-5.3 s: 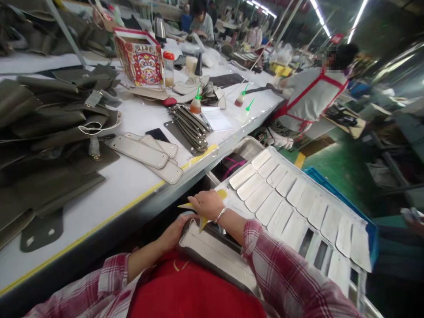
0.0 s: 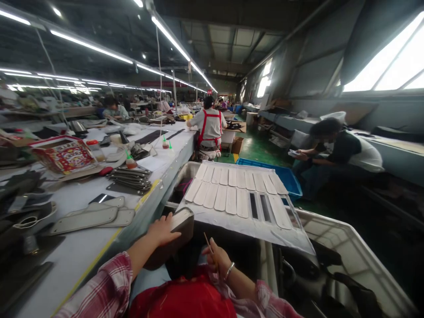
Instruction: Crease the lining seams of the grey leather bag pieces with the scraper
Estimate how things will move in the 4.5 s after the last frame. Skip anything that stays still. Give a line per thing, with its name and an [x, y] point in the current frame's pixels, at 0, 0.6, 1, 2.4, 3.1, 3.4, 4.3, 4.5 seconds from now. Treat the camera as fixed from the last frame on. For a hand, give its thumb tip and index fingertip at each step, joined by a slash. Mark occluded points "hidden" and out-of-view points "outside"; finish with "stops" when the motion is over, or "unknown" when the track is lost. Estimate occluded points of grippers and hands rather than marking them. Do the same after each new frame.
yellow plastic scraper: [209, 245] [173, 239] [179, 220] [224, 232] [222, 226] [222, 225] stops
grey leather bag with pale lining: [171, 237] [158, 244] [179, 233] [185, 237] [183, 233] stops
left hand: [180, 233]/[171, 213] [158, 230]/[153, 243] [174, 230]/[181, 248] [208, 221]/[214, 221] [210, 214]/[219, 224] [209, 214]/[218, 226] [209, 217]/[214, 227] [209, 218]/[214, 228]
right hand: [212, 238]/[204, 254] [171, 219]/[173, 231] [166, 210]/[171, 215] [217, 214]/[219, 224] [213, 213]/[219, 223] [210, 214]/[217, 222] [207, 218]/[213, 223] [206, 217]/[213, 224]

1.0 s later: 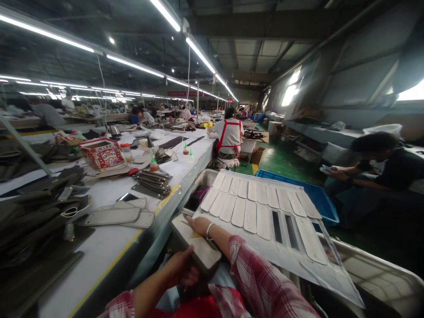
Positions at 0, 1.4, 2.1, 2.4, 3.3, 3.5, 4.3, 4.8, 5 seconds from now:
yellow plastic scraper: [196, 232] [243, 256] [242, 248] [242, 247] [244, 244] [244, 245] [230, 241] [247, 255] [246, 253]
grey leather bag with pale lining: [195, 247] [202, 254] [200, 249] [202, 250] [202, 248] [203, 249] [199, 257] [201, 258] [205, 260]
left hand: [190, 243]/[196, 265] [227, 240]/[233, 240] [230, 232]/[239, 245] [228, 232]/[237, 247] [227, 235]/[233, 247] [228, 236]/[233, 248] [217, 240]/[216, 243] [224, 231]/[226, 238] [231, 240]/[231, 244]
right hand: [185, 220]/[188, 226] [236, 233]/[238, 244] [232, 231]/[238, 244] [229, 231]/[236, 242] [225, 235]/[231, 242] [224, 234]/[231, 244] [213, 232]/[217, 237] [239, 240]/[235, 235] [231, 239]/[231, 240]

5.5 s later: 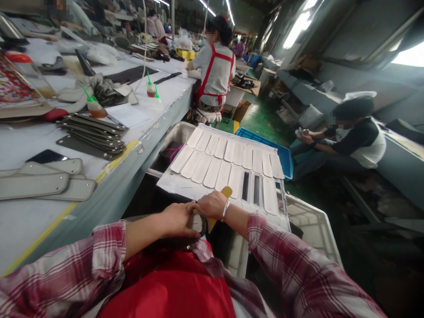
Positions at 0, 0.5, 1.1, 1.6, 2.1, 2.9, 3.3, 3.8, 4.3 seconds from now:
yellow plastic scraper: [215, 210] [219, 216] [215, 210] [214, 219] [177, 217] [126, 191] [125, 196] [130, 197] [134, 202]
grey leather bag with pale lining: [169, 237] [160, 230] [152, 232] [151, 231] [143, 236] [160, 225] [154, 222] [161, 227] [156, 227]
left hand: [200, 238]/[199, 208] [196, 242]/[197, 203] [194, 249]/[196, 217] [188, 249]/[194, 217] [169, 244]/[173, 217] [101, 215]/[129, 216] [108, 213]/[124, 227] [117, 220]/[128, 233] [126, 224]/[137, 219]
right hand: [195, 205]/[202, 207] [206, 199]/[213, 209] [224, 186]/[210, 202] [223, 193]/[207, 207] [182, 195]/[178, 213] [98, 217]/[118, 210] [113, 220]/[117, 217] [112, 225]/[121, 218] [104, 222]/[120, 218]

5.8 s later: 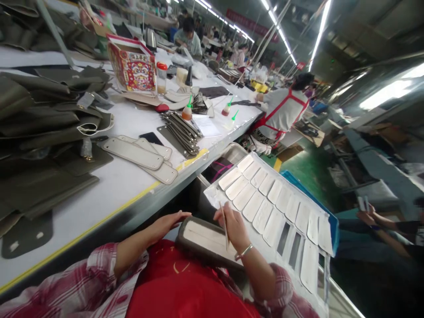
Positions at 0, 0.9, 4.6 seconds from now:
yellow plastic scraper: [225, 226] [206, 211] hidden
grey oval leather base panel: [132, 153] [132, 153] [142, 154]
left hand: [181, 213]/[191, 215] [190, 218]/[193, 221] [131, 141]/[130, 137]
right hand: [227, 202]/[216, 221] [202, 182]/[194, 204] [150, 188]/[154, 175]

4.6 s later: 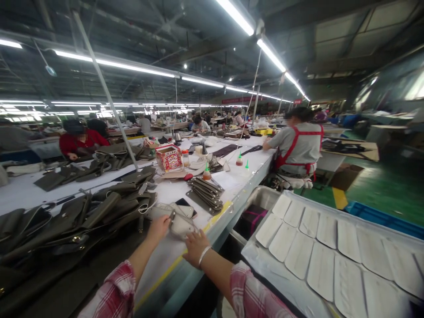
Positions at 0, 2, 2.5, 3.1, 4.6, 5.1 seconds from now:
grey oval leather base panel: [174, 221] outside [273, 316] outside outside outside
left hand: [166, 213]/[165, 210] [224, 314]/outside [224, 298]/[220, 314] [222, 299]/[216, 312] outside outside
right hand: [181, 253]/[183, 239] outside outside outside outside outside

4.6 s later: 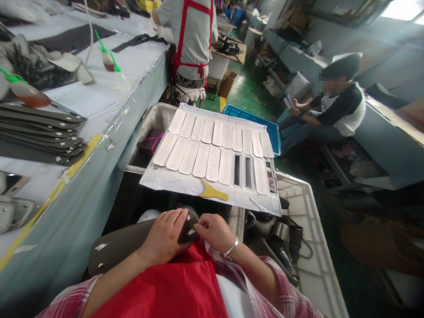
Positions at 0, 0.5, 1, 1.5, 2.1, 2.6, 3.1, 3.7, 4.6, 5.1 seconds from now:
grey oval leather base panel: [140, 242] [141, 242] [139, 244] [139, 243] [138, 239] [139, 238] [130, 244] [124, 245] [129, 242] [132, 245]
left hand: [189, 237]/[188, 212] [189, 236]/[189, 212] [189, 238]/[187, 211] [186, 239]/[188, 213] [185, 237]/[185, 211] [73, 262]/[78, 270] [79, 256]/[78, 268] [74, 257]/[73, 269] [80, 253]/[75, 268] [85, 254]/[76, 262]
right hand: [197, 226]/[200, 233] [196, 225]/[201, 232] [193, 229]/[204, 231] [191, 228]/[200, 229] [189, 219]/[194, 219] [138, 248]/[142, 212] [92, 281]/[95, 236] [90, 276]/[94, 234] [92, 271]/[96, 234] [91, 271]/[97, 235]

